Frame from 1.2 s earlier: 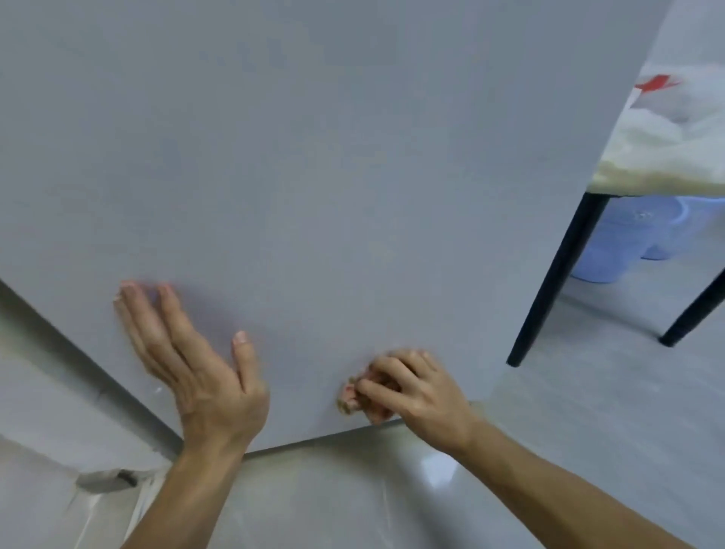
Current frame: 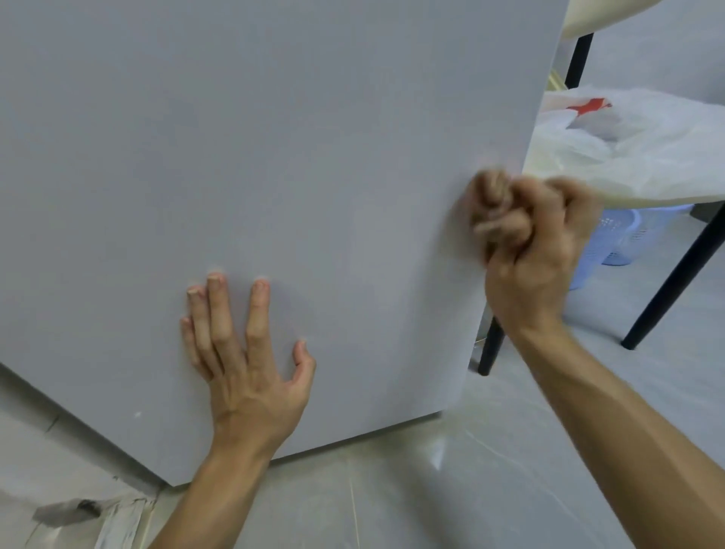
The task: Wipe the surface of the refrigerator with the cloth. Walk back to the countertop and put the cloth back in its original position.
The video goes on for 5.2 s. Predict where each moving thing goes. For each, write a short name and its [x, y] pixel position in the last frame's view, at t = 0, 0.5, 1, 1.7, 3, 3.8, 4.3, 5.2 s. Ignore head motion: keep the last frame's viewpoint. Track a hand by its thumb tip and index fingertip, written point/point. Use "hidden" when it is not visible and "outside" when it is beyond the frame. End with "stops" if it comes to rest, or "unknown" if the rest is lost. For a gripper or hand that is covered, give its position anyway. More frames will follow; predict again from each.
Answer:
pink patterned cloth: [492, 206] [424, 346] [305, 438] hidden hidden hidden hidden hidden
left hand: [292, 336]/[251, 280] [280, 340]/[254, 284] [313, 378]/[296, 350] unknown
right hand: [511, 216]/[502, 194] [439, 351]/[426, 312] [277, 407]/[321, 389] unknown

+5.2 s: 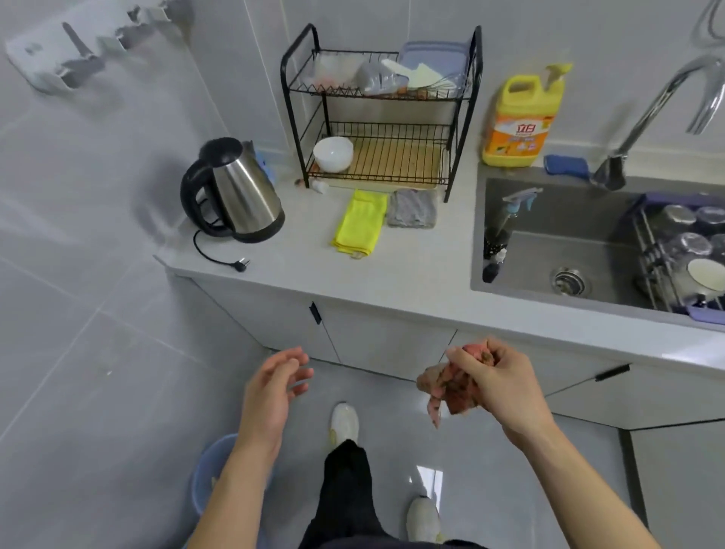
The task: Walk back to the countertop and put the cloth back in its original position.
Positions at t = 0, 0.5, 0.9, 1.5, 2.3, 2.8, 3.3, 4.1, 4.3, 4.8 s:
pink patterned cloth: [452, 385] [395, 266] [408, 247] [409, 198] [416, 257] [420, 248] [419, 256] [396, 259] [395, 263] [393, 266]
left hand: [291, 363]/[304, 352] [388, 280]/[395, 250] [377, 240]/[391, 231] [370, 176]/[369, 175] [358, 271]/[360, 275] [371, 228]/[359, 225] [371, 265]/[362, 278] [387, 274]/[387, 275] [372, 278]/[375, 264] [366, 277]/[367, 253]
right hand: [445, 342]/[460, 359] [380, 247]/[397, 257] [422, 224]/[425, 214] [480, 185]/[479, 178] [470, 297]/[474, 289] [471, 248]/[488, 246] [466, 286]/[469, 292] [386, 286]/[380, 276] [401, 289]/[403, 288] [415, 288]/[428, 260]

